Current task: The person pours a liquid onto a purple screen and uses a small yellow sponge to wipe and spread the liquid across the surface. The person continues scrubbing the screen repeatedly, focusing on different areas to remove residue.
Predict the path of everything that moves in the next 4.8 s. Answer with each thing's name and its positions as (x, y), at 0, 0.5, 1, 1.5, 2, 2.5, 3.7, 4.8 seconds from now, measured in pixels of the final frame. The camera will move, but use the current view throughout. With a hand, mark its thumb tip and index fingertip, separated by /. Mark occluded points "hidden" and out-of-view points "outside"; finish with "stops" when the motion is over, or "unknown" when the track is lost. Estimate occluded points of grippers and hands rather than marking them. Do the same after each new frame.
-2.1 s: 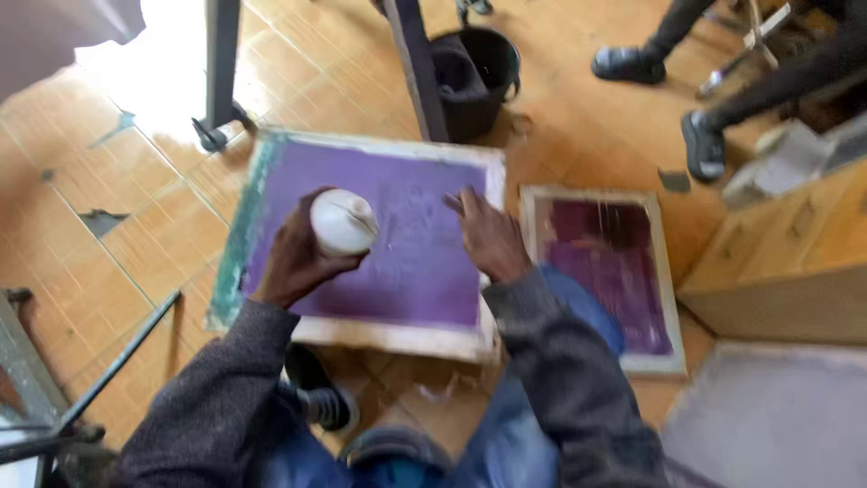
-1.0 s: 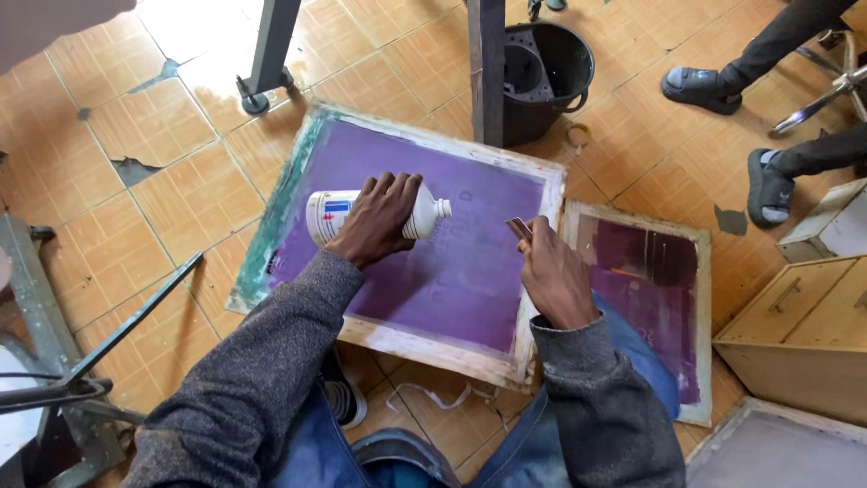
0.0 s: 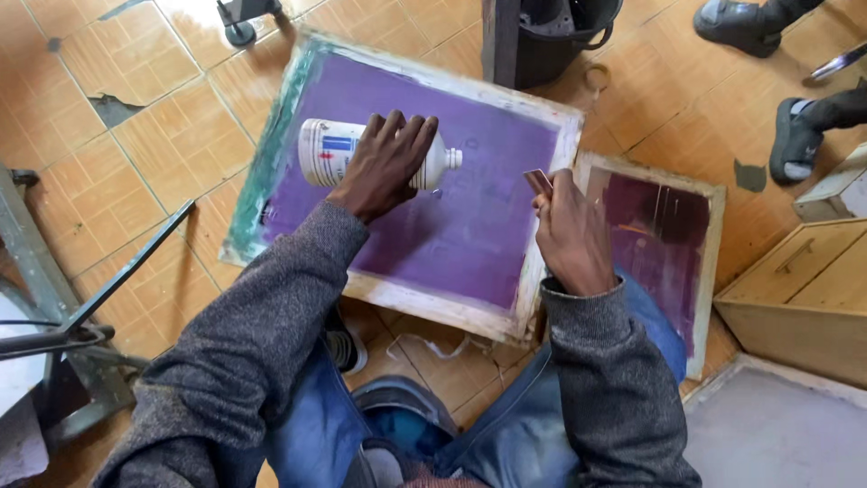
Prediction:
white plastic bottle: (375, 155) (413, 150) (421, 152) (351, 175) (306, 189) (271, 205) (273, 161) (277, 154)
small flat yellow scraper sponge: (539, 183) (553, 179) (580, 181) (593, 188) (580, 188) (570, 185) stops
left hand: (402, 181)/(430, 126) (438, 179)/(473, 119) (446, 180)/(461, 103) (392, 202)/(381, 132) (353, 212)/(339, 145) (325, 219)/(308, 159) (327, 173)/(292, 114) (333, 166)/(291, 106)
right hand: (542, 197)/(544, 191) (557, 192)/(559, 186) (578, 195)/(580, 190) (592, 202)/(600, 203) (578, 201)/(586, 199) (567, 201)/(575, 192) (568, 204)/(573, 196) (570, 205)/(577, 203)

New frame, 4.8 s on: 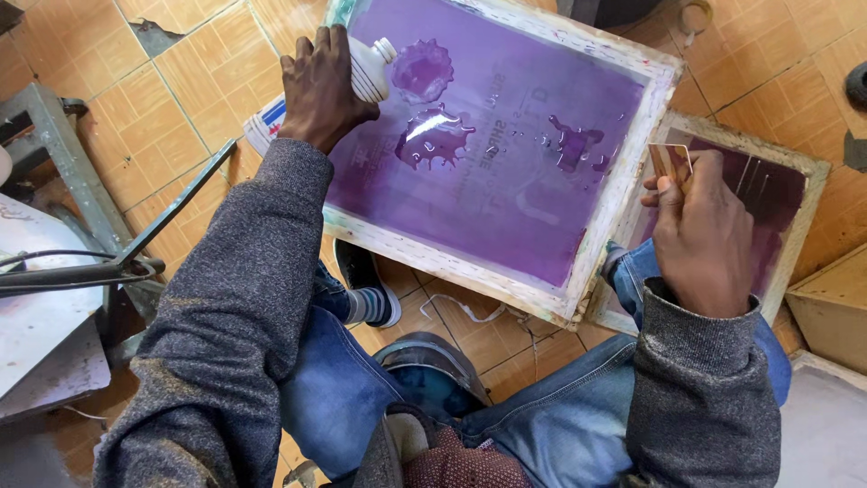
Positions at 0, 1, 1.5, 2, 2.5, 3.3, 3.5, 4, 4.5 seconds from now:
white plastic bottle: (321, 95) (366, 170) (380, 202) (377, 207) (443, 235) (457, 326) (457, 306) (450, 305) (452, 301)
small flat yellow scraper sponge: (671, 163) (674, 164) (678, 166) (679, 167) (687, 172) (656, 179) (653, 173) (651, 128) (568, 130)
left hand: (381, 112)/(338, 37) (413, 204)/(401, 123) (421, 222)/(428, 156) (419, 236)/(425, 162) (457, 262)/(441, 189) (463, 349)/(453, 297) (453, 327)/(451, 287) (456, 316)/(450, 283) (447, 322)/(440, 279)
right hand: (666, 180)/(675, 178) (670, 182)/(678, 171) (669, 180)/(686, 177) (675, 183)/(687, 179) (684, 190)/(701, 173) (659, 199)/(665, 188) (654, 192)/(668, 171) (655, 145)/(659, 136) (594, 133)/(580, 126)

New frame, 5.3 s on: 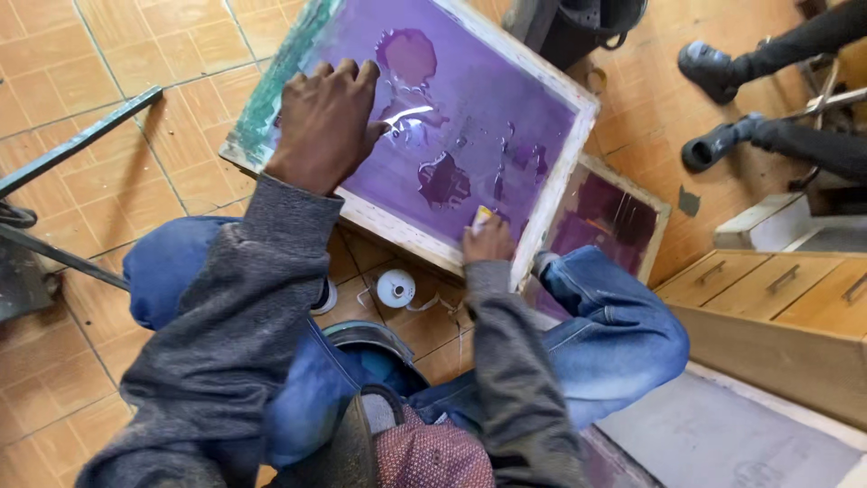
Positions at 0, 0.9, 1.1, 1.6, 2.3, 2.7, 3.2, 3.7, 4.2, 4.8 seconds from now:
small flat yellow scraper sponge: (484, 218) (334, 105) (368, 137) (438, 202) (496, 187) (399, 104) (425, 121) (452, 139) (526, 163) (494, 131)
left hand: (384, 129)/(364, 76) (300, 50)/(253, 19) (303, 42)/outside (317, 51)/(269, 9) (333, 60)/(290, 29) (322, 61)/(277, 24) (320, 47)/(272, 11) (324, 49)/(286, 15) (349, 63)/(315, 31) (359, 65)/(322, 32)
right hand: (468, 229)/(484, 225) (326, 125)/(328, 112) (333, 145)/(329, 142) (464, 203)/(434, 205) (483, 196)/(501, 183) (386, 116)/(408, 98) (321, 75)/(319, 70) (460, 143)/(448, 145) (545, 179)/(528, 163) (479, 132)/(510, 136)

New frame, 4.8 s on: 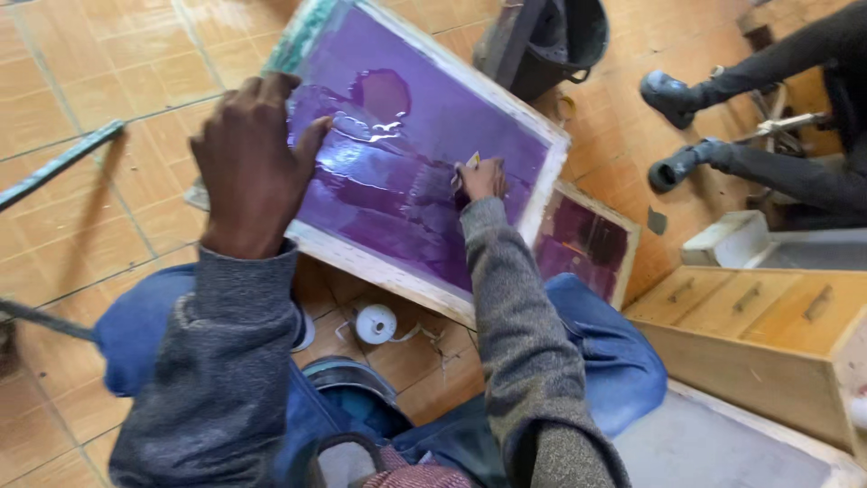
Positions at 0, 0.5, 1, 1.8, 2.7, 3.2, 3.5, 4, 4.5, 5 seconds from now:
small flat yellow scraper sponge: (470, 163) (385, 68) (343, 60) (478, 146) (480, 214) (471, 250) (496, 197) (546, 153) (487, 107) (388, 26)
left hand: (334, 117)/(295, 86) (299, 110)/(259, 77) (302, 105)/(262, 74) (331, 110)/(297, 81) (414, 132)/(395, 96) (393, 136)/(374, 99) (391, 135)/(368, 102) (385, 132)/(362, 98) (354, 106)/(327, 68) (318, 83)/(285, 47)
right hand: (456, 164)/(486, 167) (368, 73)/(410, 66) (355, 65)/(340, 43) (485, 145)/(469, 143) (494, 235)/(483, 213) (480, 250)/(478, 232) (495, 194)/(495, 189) (554, 147)/(553, 146) (482, 111)/(498, 108) (381, 34)/(391, 25)

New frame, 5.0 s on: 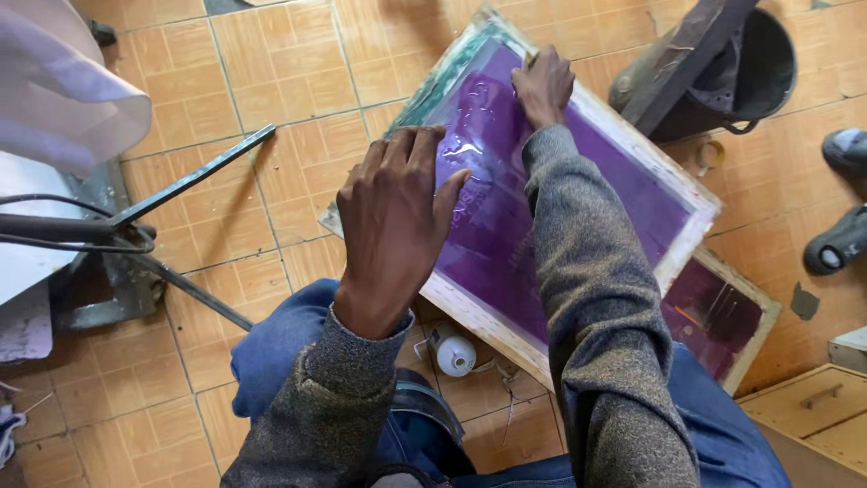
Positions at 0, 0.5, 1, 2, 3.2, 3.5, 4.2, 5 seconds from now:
small flat yellow scraper sponge: (528, 62) (477, 91) (551, 161) (630, 181) (559, 329) (606, 306) (546, 112) (462, 213)
left hand: (467, 170)/(443, 132) (466, 169)/(441, 133) (475, 175)/(453, 144) (484, 185)/(459, 147) (505, 190)/(473, 156) (486, 199)/(458, 164) (466, 187)/(443, 149) (444, 171)/(416, 139)
right hand: (519, 70)/(532, 61) (480, 103)/(474, 79) (547, 180)/(546, 165) (634, 196)/(625, 185) (561, 352)/(552, 328) (608, 314)/(610, 305) (545, 127)/(552, 107) (468, 228)/(455, 215)

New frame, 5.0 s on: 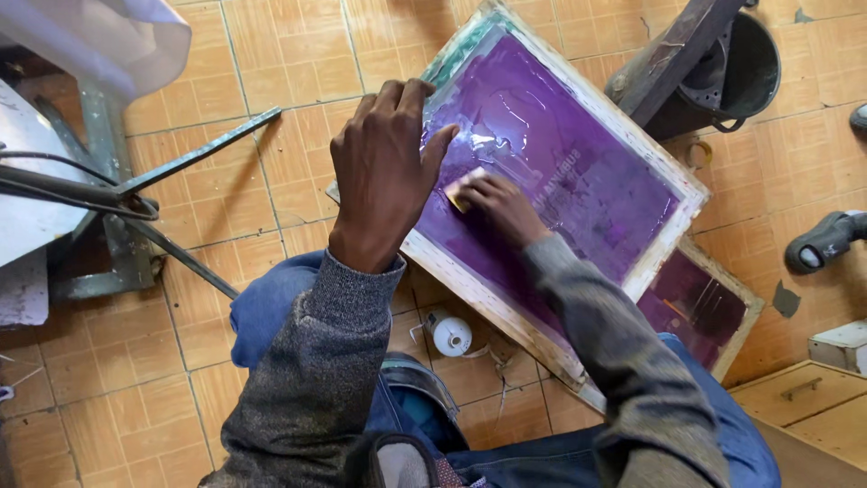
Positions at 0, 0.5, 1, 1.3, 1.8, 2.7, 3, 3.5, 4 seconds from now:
small flat yellow scraper sponge: (463, 191) (564, 175) (495, 142) (506, 236) (577, 286) (545, 294) (526, 308) (594, 275) (597, 255)
left hand: (456, 124)/(431, 92) (478, 135)/(449, 109) (481, 130)/(458, 99) (474, 130)/(445, 93) (489, 137)/(455, 107) (504, 162)/(482, 130) (506, 174)/(492, 140) (524, 217)/(531, 189) (591, 296)/(619, 261)
right hand: (469, 205)/(457, 192) (571, 181)/(559, 176) (499, 150)/(496, 137) (518, 247)/(501, 241) (580, 309)/(578, 286) (548, 305)/(542, 291) (535, 327)/(530, 307) (593, 294)/(582, 282) (580, 277)/(582, 264)

